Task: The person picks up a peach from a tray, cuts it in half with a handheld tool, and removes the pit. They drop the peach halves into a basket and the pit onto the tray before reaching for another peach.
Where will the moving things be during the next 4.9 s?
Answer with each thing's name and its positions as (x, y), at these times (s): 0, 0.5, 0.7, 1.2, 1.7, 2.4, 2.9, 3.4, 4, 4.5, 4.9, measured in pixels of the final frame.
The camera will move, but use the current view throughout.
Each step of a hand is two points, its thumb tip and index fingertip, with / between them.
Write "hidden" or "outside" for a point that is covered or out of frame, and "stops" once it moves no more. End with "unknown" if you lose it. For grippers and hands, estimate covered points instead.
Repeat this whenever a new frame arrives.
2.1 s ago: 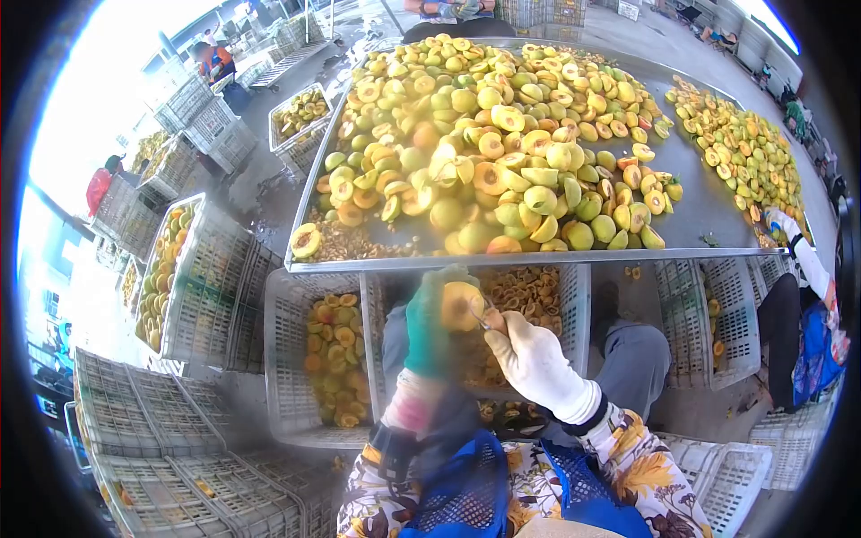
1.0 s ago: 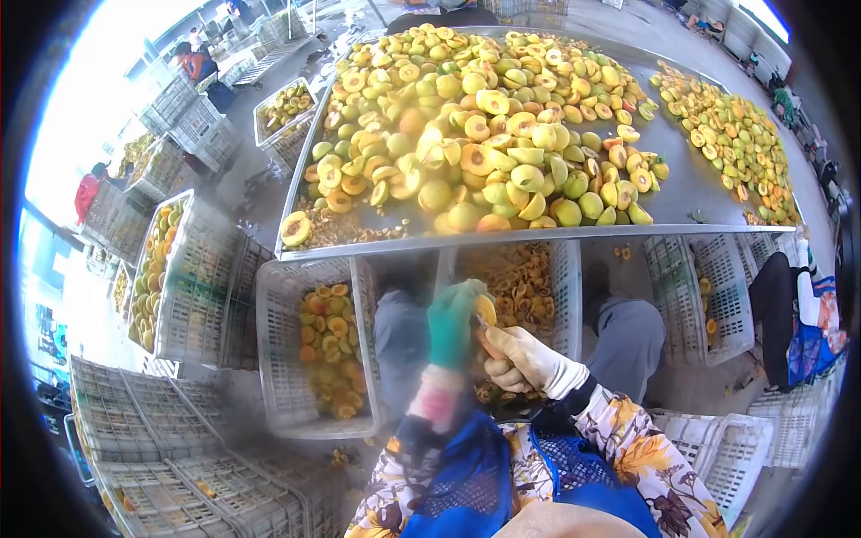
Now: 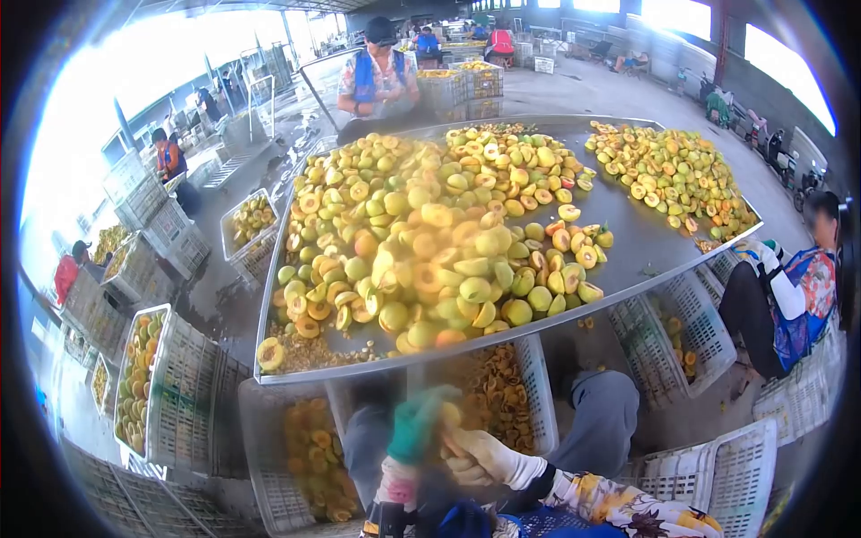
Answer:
pitting tool with wooden handle: (451, 441) (456, 450) (459, 442) (491, 432) (501, 422) (450, 424) (449, 427) (440, 440) (486, 427) (483, 431) (441, 423)
yellow peach half: (449, 416) (458, 428) (459, 423) (340, 435) hidden hidden hidden hidden hidden hidden hidden
yellow peach half: (393, 316) (393, 316) (393, 316) (393, 316) (401, 306) (415, 410) (432, 421) (432, 415) hidden hidden hidden
left hand: (443, 395)/(452, 394) (462, 414)/(465, 418) (451, 403)/(463, 409) (319, 414)/(334, 411) (393, 317)/(400, 300) (391, 397)/(414, 390) (417, 408)/(425, 397) (401, 399)/(412, 393) (406, 337)/(396, 327) (358, 325)/(357, 316) (364, 388)/(396, 387)
right hand: (454, 425)/(450, 455) (456, 439)/(458, 467) (463, 434)/(463, 461) (488, 439)/(499, 431) (504, 427)/(512, 429) (456, 439)/(456, 429) (452, 439)/(462, 438) (448, 429)/(441, 457) (489, 437)/(498, 435) (487, 439)/(496, 439) (450, 434)/(456, 429)

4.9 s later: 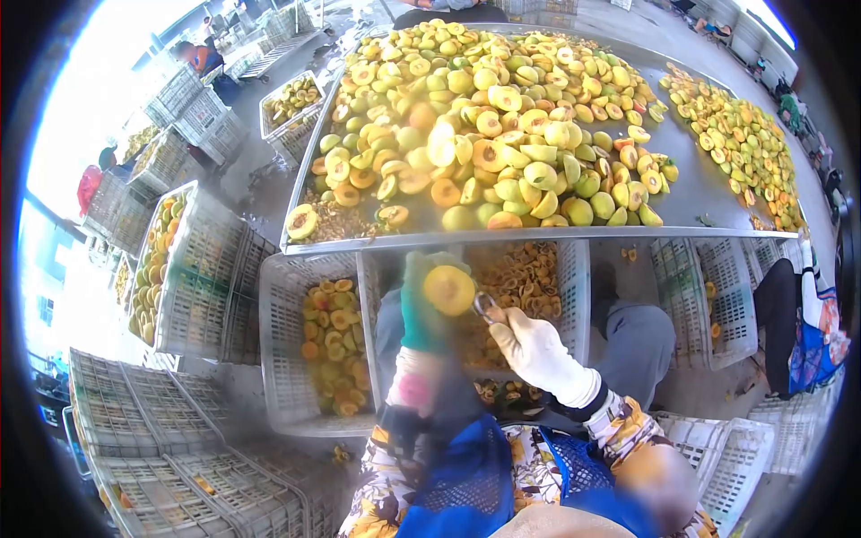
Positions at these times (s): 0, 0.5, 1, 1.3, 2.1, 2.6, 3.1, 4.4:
pitting tool with wooden handle: (490, 311) (490, 314) (503, 327) (497, 334) (533, 319) (486, 296) (480, 309) (528, 321)
yellow peach half: (448, 289) (482, 296) (497, 299) (503, 307) hidden hidden hidden hidden
yellow peach half: (391, 214) (391, 214) (391, 214) (391, 214) (412, 209) (469, 281) (477, 291) hidden
left hand: (408, 256)/(446, 259) (472, 274)/(476, 273) (493, 280)/(496, 283) (494, 286)/(504, 286) (419, 211)/(403, 201) (442, 263)/(465, 254) (462, 267)/(481, 269) (437, 204)/(424, 199)
right hand: (499, 326)/(505, 321) (486, 320)/(493, 322) (497, 327)/(498, 339) (505, 316)/(491, 346) (530, 325)/(539, 331) (488, 309)/(498, 314) (482, 303)/(481, 337) (527, 329)/(535, 334)

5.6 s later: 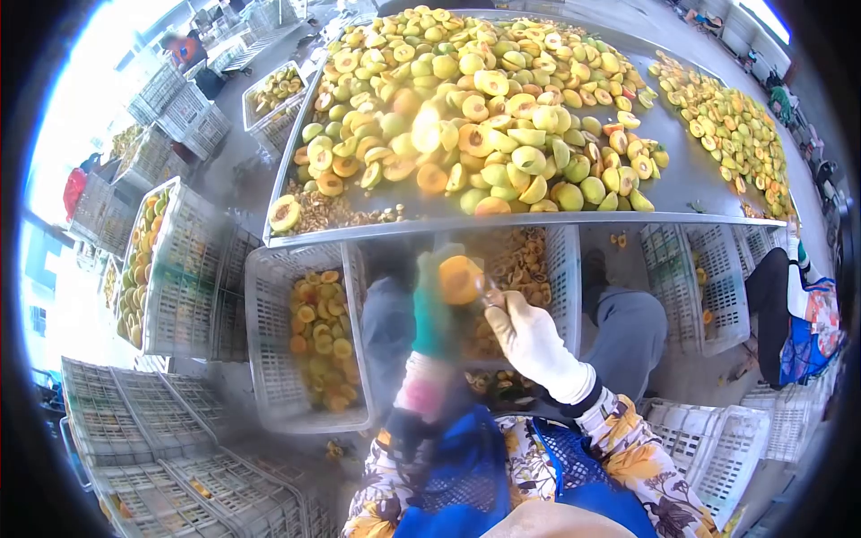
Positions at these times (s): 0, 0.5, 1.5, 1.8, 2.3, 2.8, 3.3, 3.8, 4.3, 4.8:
pitting tool with wooden handle: (490, 293) (480, 300) (521, 314) (532, 318) (492, 285) (479, 306) (516, 316) (513, 310) (468, 285) (464, 306)
orange-yellow peach half: (432, 178) (432, 178) (432, 178) (441, 202) (463, 265) (475, 284) (342, 291) hidden hidden hidden
yellow peach half: hidden hidden hidden hidden (435, 177) (435, 177) (435, 177) (447, 178) (445, 271) (460, 290)
left hand: (420, 258)/(457, 252) (449, 264)/(460, 258) (413, 202)/(398, 190) (438, 184)/(422, 167) (427, 240)/(460, 237) (456, 260)/(470, 259) (353, 281)/(347, 270) (444, 186)/(423, 177) (407, 249)/(441, 247) (453, 258)/(465, 268)
right hand: (488, 310)/(497, 301) (470, 312)/(482, 310) (518, 326)/(527, 327) (529, 315)/(535, 317) (489, 303)/(498, 295) (469, 308)/(477, 327) (515, 328)/(523, 327) (514, 320)/(519, 317) (471, 303)/(478, 296) (461, 310)/(475, 329)

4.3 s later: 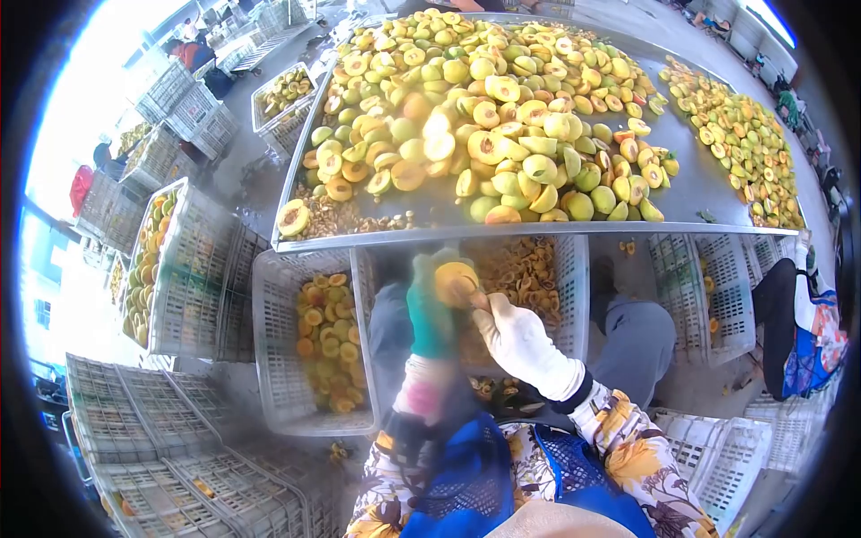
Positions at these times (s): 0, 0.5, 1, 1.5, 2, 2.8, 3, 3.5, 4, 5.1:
pitting tool with wooden handle: (478, 297) (472, 318) (485, 313) (524, 308) (531, 313) (491, 327) (489, 330) (486, 342) (498, 325) (469, 284)
yellow peach half: (455, 282) (469, 300) (480, 284) hidden hidden hidden hidden hidden hidden hidden
yellow peach half: (408, 175) (408, 175) (408, 175) (408, 175) (414, 197) (474, 309) (477, 314) (484, 320) (377, 287) hidden
left hand: (417, 260)/(451, 258) (463, 269)/(474, 279) (457, 262)/(467, 256) (405, 174)/(379, 163) (410, 207)/(396, 180) (446, 290)/(469, 286) (458, 294)/(472, 296) (468, 294)/(484, 295) (347, 275)/(356, 265) (403, 237)/(438, 238)
right hand: (480, 315)/(487, 308) (469, 322)/(483, 340) (505, 302)/(484, 336) (523, 315)/(533, 317) (523, 310)/(529, 310) (487, 342)/(501, 339) (487, 348)/(500, 342) (487, 341)/(489, 368) (505, 334)/(502, 331) (473, 300)/(481, 295)

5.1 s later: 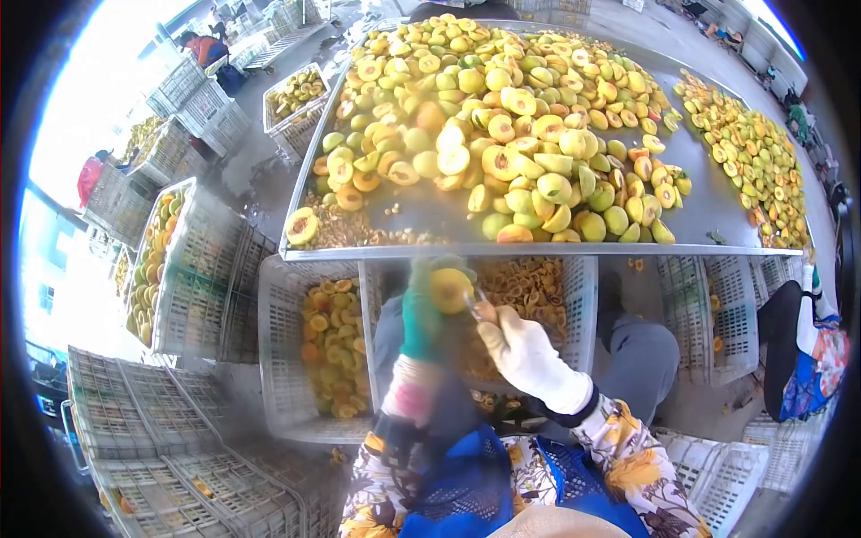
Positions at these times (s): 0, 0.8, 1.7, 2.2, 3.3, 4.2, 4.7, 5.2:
pitting tool with wooden handle: (480, 309) (474, 359) (526, 342) (517, 361) (511, 352) (521, 337) (529, 364) (554, 331)
yellow peach half: hidden hidden hidden hidden (504, 331) (416, 317) hidden hidden
yellow peach half: hidden hidden hidden hidden (405, 233) (405, 233) (402, 219) (470, 307)
left hand: (414, 259)/(450, 260) (410, 279)/(436, 278) (397, 157)/(397, 154) (415, 177)/(407, 165) (497, 311)/(501, 313) (392, 298)/(401, 288) (412, 226)/(398, 208) (439, 266)/(482, 281)
right hand: (484, 326)/(491, 321) (492, 346)/(477, 380) (525, 349)/(530, 346) (515, 366)/(522, 364) (506, 360)/(514, 362) (521, 355)/(519, 357) (529, 367)/(532, 365) (548, 350)/(550, 355)

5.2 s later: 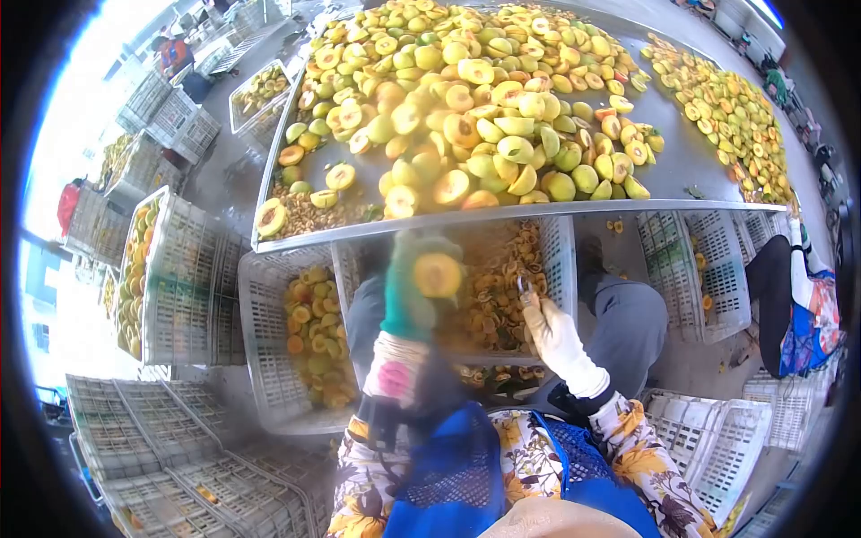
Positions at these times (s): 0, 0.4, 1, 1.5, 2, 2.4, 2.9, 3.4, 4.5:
pitting tool with wooden handle: (527, 293) (477, 308) (472, 303) (493, 310) (522, 300) (520, 263) (488, 307) (461, 314) (512, 309)
yellow peach half: (436, 274) (464, 290) (466, 286) (332, 289) hidden hidden hidden hidden hidden
orange-yellow peach half: hidden hidden hidden hidden (410, 195) (451, 270) (443, 302) (454, 292) hidden
yellow peach half: (401, 202) (401, 202) (401, 202) (401, 202) (401, 202) (401, 202) (401, 202) (401, 202) (389, 182)
left hand: (397, 234)/(443, 246) (436, 253)/(468, 268) (451, 259)/(467, 267) (313, 259)/(325, 259) (423, 204)/(394, 184) (465, 288)/(458, 238) (410, 281)/(443, 270) (438, 271)/(453, 272) (409, 198)/(391, 194)
right hand: (522, 313)/(526, 319) (477, 324)/(487, 327) (470, 310)/(479, 337) (494, 319)/(504, 319) (521, 306)/(528, 307) (513, 281)/(511, 282) (488, 324)/(494, 317) (459, 322)/(469, 349) (511, 315)/(515, 313)

